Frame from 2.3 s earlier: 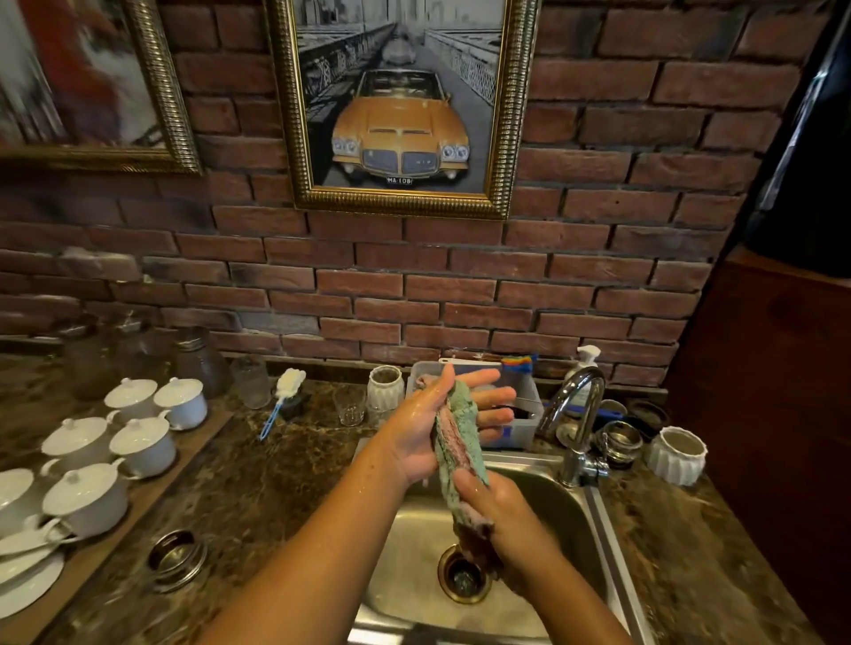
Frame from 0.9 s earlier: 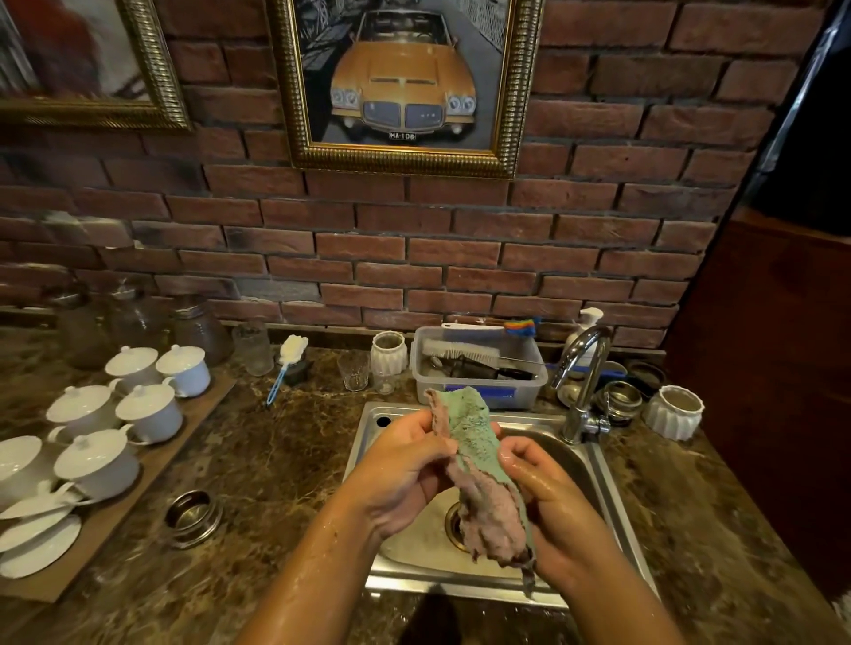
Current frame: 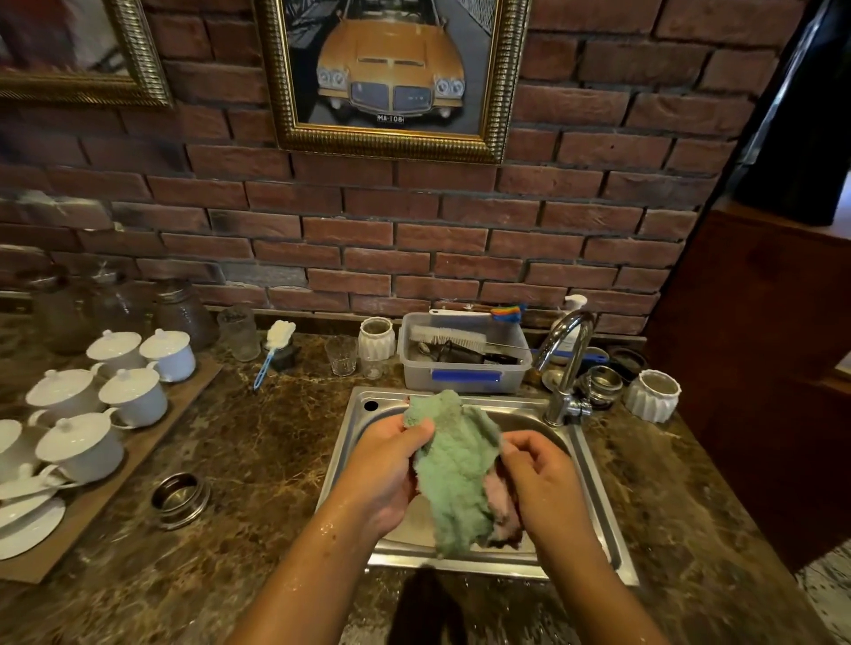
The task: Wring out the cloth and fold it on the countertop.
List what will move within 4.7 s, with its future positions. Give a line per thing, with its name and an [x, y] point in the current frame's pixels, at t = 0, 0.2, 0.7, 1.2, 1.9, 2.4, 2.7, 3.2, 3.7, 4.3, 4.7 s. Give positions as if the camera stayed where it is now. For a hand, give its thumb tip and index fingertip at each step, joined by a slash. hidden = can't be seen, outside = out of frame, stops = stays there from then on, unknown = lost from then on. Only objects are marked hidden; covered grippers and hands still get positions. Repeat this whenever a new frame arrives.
green and pink cloth: [460, 472] [456, 471] [463, 467] [498, 434] [481, 473] [463, 462] [487, 473] [498, 494] [512, 503] [520, 475] [499, 449]
left hand: [430, 425]/[447, 421] [439, 429]/[453, 422] [432, 418]/[429, 394] [491, 455]/[489, 400] [482, 442]/[483, 427] [421, 406]/[431, 402] [453, 438]/[471, 413] [452, 471]/[471, 457] [473, 497]/[465, 493] [481, 466]/[473, 468] [472, 418]/[463, 409]
right hand: [495, 438]/[486, 442] [467, 461]/[473, 440] [490, 450]/[467, 445] [490, 431]/[465, 424] [491, 425]/[466, 430] [510, 437]/[482, 444] [515, 442]/[495, 436] [524, 457]/[509, 462] [531, 459]/[513, 458] [550, 429]/[530, 438] [544, 423]/[528, 429]

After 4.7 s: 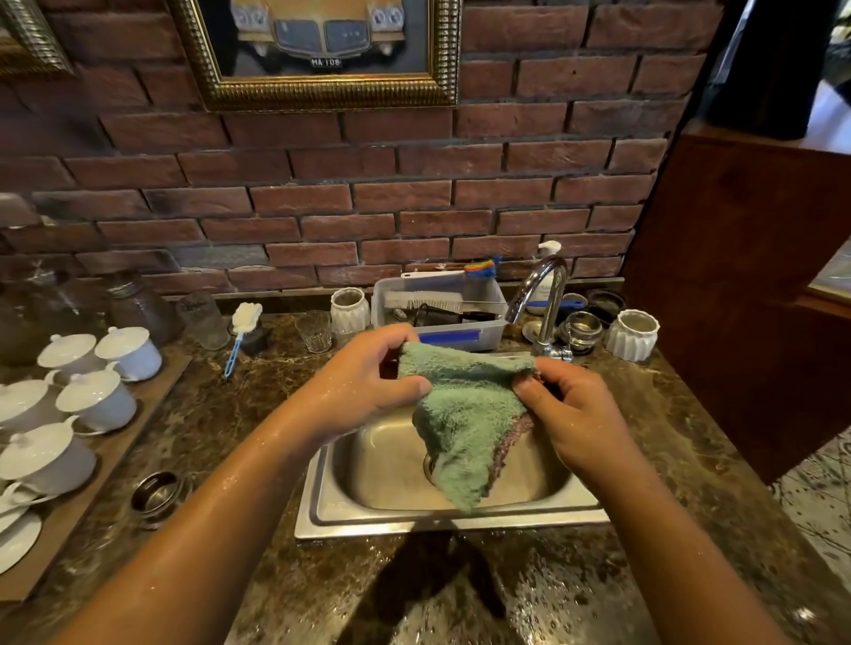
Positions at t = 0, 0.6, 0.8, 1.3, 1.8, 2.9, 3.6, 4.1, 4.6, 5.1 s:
green and pink cloth: [468, 412] [454, 434] [459, 411] [478, 420] [488, 424] [463, 388] [610, 446] [749, 608] [741, 608] [735, 607]
left hand: [436, 384]/[425, 375] [475, 381]/[491, 297] [415, 344]/[428, 335] [436, 392]/[462, 410] [453, 405]/[465, 407] [419, 366]/[421, 369] [548, 383]/[546, 402] [675, 542]/[677, 564] [718, 585]/[692, 541] [732, 622]/[693, 556]
right hand: [515, 379]/[498, 387] [461, 361]/[463, 366] [489, 341]/[483, 356] [514, 346]/[499, 358] [518, 359]/[505, 373] [533, 335]/[527, 342] [673, 403]/[659, 409] [776, 549]/[788, 575] [749, 600]/[748, 560] [745, 622]/[741, 569]

